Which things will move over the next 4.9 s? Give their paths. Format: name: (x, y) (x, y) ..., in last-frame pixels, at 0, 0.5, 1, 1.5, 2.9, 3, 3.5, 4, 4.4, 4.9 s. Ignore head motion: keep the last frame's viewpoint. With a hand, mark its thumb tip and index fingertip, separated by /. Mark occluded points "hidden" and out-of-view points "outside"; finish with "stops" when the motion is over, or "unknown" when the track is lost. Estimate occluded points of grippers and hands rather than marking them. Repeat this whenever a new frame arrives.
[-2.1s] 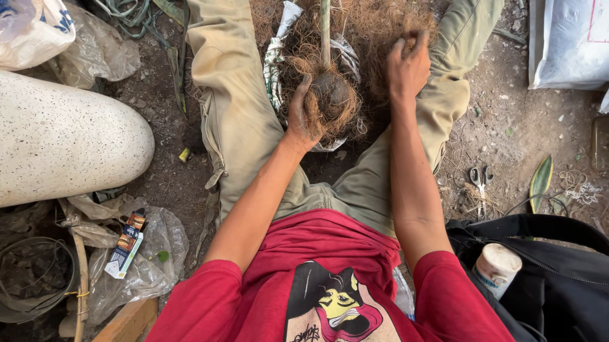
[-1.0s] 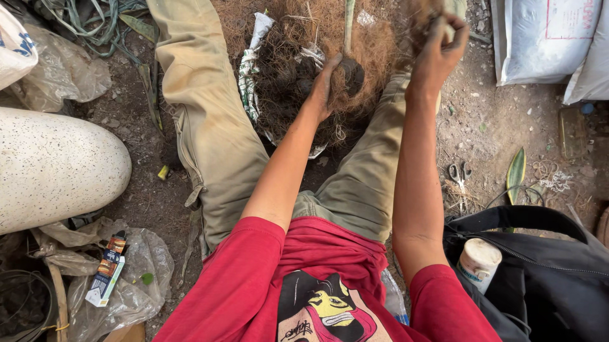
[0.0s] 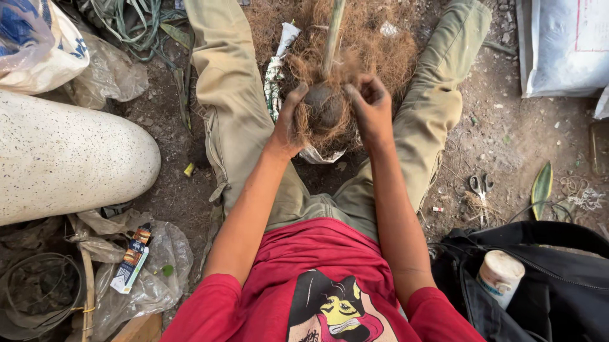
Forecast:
snake plant with fiber-covered root ball: (324, 105) (311, 103) (310, 103) (317, 107) (306, 90) (308, 88) (309, 108) (306, 102) (312, 106) (328, 97)
clump of brown coconut fiber: (371, 66) (371, 66) (369, 73) (319, 109) (308, 90) (310, 88) hidden hidden hidden hidden
left hand: (304, 81)/(331, 83) (288, 86)/(311, 84) (287, 88)/(308, 85) (300, 104)/(311, 86) (275, 87)/(308, 77) (278, 87)/(309, 79) (291, 105)/(283, 73) (282, 81)/(302, 73) (300, 86)/(317, 83) (303, 112)/(291, 63)
right hand: (348, 88)/(354, 86) (357, 90)/(361, 81) (402, 67)/(386, 57) (337, 77)/(349, 61) (295, 120)/(328, 70) (299, 117)/(331, 69) (308, 133)/(327, 85) (305, 138)/(332, 90) (337, 112)/(360, 75) (351, 96)/(355, 80)

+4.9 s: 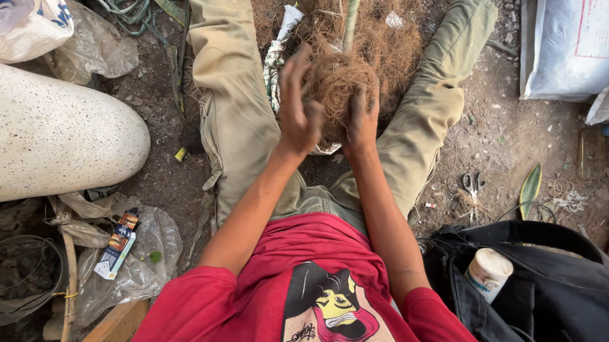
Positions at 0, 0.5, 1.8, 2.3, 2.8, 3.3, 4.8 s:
snake plant with fiber-covered root ball: (339, 87) (321, 92) (333, 93) (332, 108) (334, 106) (343, 100) (341, 100)
left hand: (317, 101)/(306, 48) (293, 73)/(306, 59) (330, 106)/(319, 72) (306, 73)/(325, 79) (318, 83)/(332, 75) (362, 130)/(349, 90) (339, 87)/(339, 73)
right hand: (364, 88)/(367, 71) (356, 96)/(363, 61) (362, 80)/(347, 71) (351, 85)/(333, 90) (357, 93)/(338, 77) (370, 82)/(352, 72) (367, 82)/(348, 71)

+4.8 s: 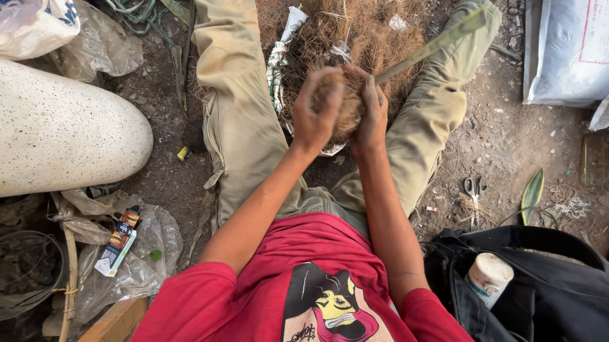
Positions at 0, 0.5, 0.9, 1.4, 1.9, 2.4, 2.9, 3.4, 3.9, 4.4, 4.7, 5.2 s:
snake plant with fiber-covered root ball: (343, 101) (348, 100) (349, 107) (343, 109) (344, 111) (345, 98) (338, 112) (338, 107) (344, 105) (346, 103) (340, 103) (333, 111)
left hand: (340, 88)/(341, 74) (360, 112)/(344, 83) (325, 89)/(323, 65) (338, 87)/(333, 77) (285, 74)/(311, 68) (364, 110)/(351, 74) (301, 74)/(335, 78) (331, 89)/(334, 81) (359, 133)/(348, 88) (350, 131)/(333, 73) (343, 99)/(336, 84) (311, 82)/(317, 80)
right hand: (369, 83)/(349, 72) (380, 84)/(371, 72) (380, 80)/(356, 80) (365, 92)/(347, 88) (373, 91)/(356, 86) (375, 88)/(359, 73) (363, 84)/(342, 90) (358, 87)/(344, 73) (372, 87)/(356, 77) (375, 78)/(358, 73) (367, 84)/(348, 71) (350, 92)/(339, 84)

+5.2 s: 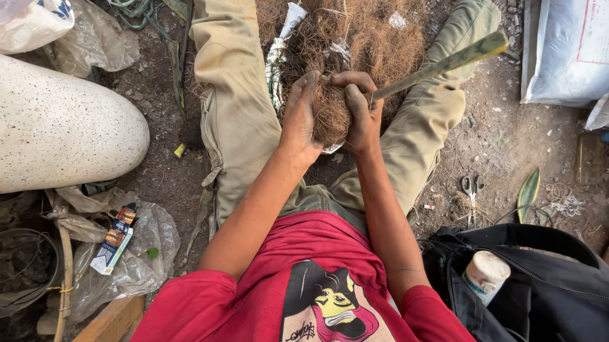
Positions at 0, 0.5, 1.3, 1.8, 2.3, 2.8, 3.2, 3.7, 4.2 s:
snake plant with fiber-covered root ball: (332, 108) (345, 101) (335, 113) (337, 99) (344, 102) (336, 108) (339, 101) (341, 102) (335, 104)
left hand: (311, 79)/(316, 77) (365, 126)/(352, 91) (299, 77)/(341, 84) (356, 114)/(336, 74) (347, 124)/(345, 82) (318, 75)/(320, 73) (361, 119)/(347, 91) (335, 96)/(322, 68) (304, 79)/(317, 75)
right hand: (350, 89)/(339, 82) (371, 75)/(356, 61) (355, 85)/(333, 90) (374, 77)/(349, 73) (375, 75)/(360, 67) (354, 81)/(335, 84) (371, 80)/(351, 69) (364, 78)/(346, 77) (372, 85)/(339, 64)

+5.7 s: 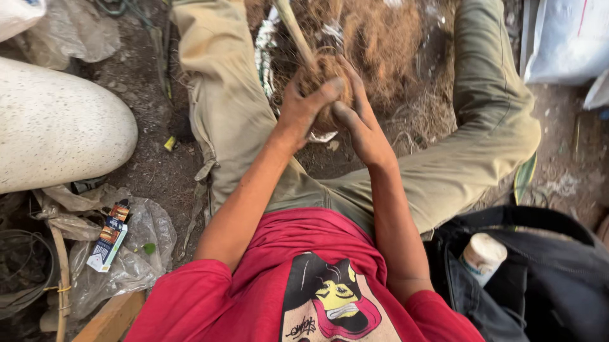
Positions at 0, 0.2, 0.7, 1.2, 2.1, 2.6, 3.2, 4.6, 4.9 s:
snake plant with fiber-covered root ball: (324, 89) (324, 90) (335, 102) (334, 102) (321, 104) (296, 102) (301, 102) (286, 102) (266, 92)
thin white string: hidden hidden (387, 129) (363, 121) (346, 82) (343, 58) (321, 69) (339, 84) (328, 72)
left hand: (337, 89)/(333, 70) (331, 89)/(329, 74) (334, 92)/(340, 82) (334, 93)/(339, 85) (313, 98)/(337, 75) (282, 89)/(324, 73) (287, 93)/(316, 76) (268, 83)/(296, 76) (240, 75)/(270, 59)
right hand: (336, 106)/(341, 61) (343, 115)/(348, 59) (394, 120)/(397, 117) (361, 121)/(364, 111) (351, 78)/(353, 70) (352, 58)/(353, 51) (329, 62)/(335, 46) (374, 44)/(366, 51) (370, 73)/(365, 80)

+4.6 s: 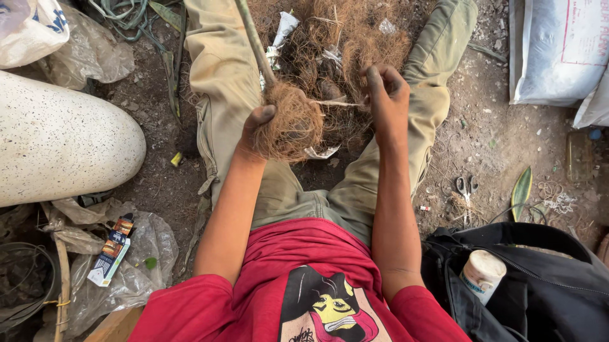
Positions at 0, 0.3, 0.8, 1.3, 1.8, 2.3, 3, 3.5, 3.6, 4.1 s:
snake plant with fiber-covered root ball: (287, 121) (269, 112) (284, 120) (276, 110) (283, 111) (297, 97) (308, 93) (316, 114) (314, 108) (310, 113)
thin white string: (337, 104) (327, 93) (365, 85) (348, 87) (317, 96) (319, 121) (327, 113) (337, 116) (330, 115) (325, 112)
left hand: (271, 104)/(296, 97) (245, 97)/(273, 82) (265, 106)/(286, 99) (255, 93)/(280, 87) (267, 96)/(292, 93) (301, 85)/(295, 76) (314, 83)/(307, 68) (325, 102)/(324, 87) (325, 99)/(318, 79) (302, 101)/(309, 89)
right hand: (369, 68)/(361, 74) (365, 94)/(362, 100) (445, 63)/(427, 72) (412, 71)/(409, 76) (335, 97)/(334, 103) (316, 128)/(314, 136) (332, 133)/(329, 142) (366, 77)/(362, 91) (350, 97)/(348, 109) (325, 107)/(328, 99)

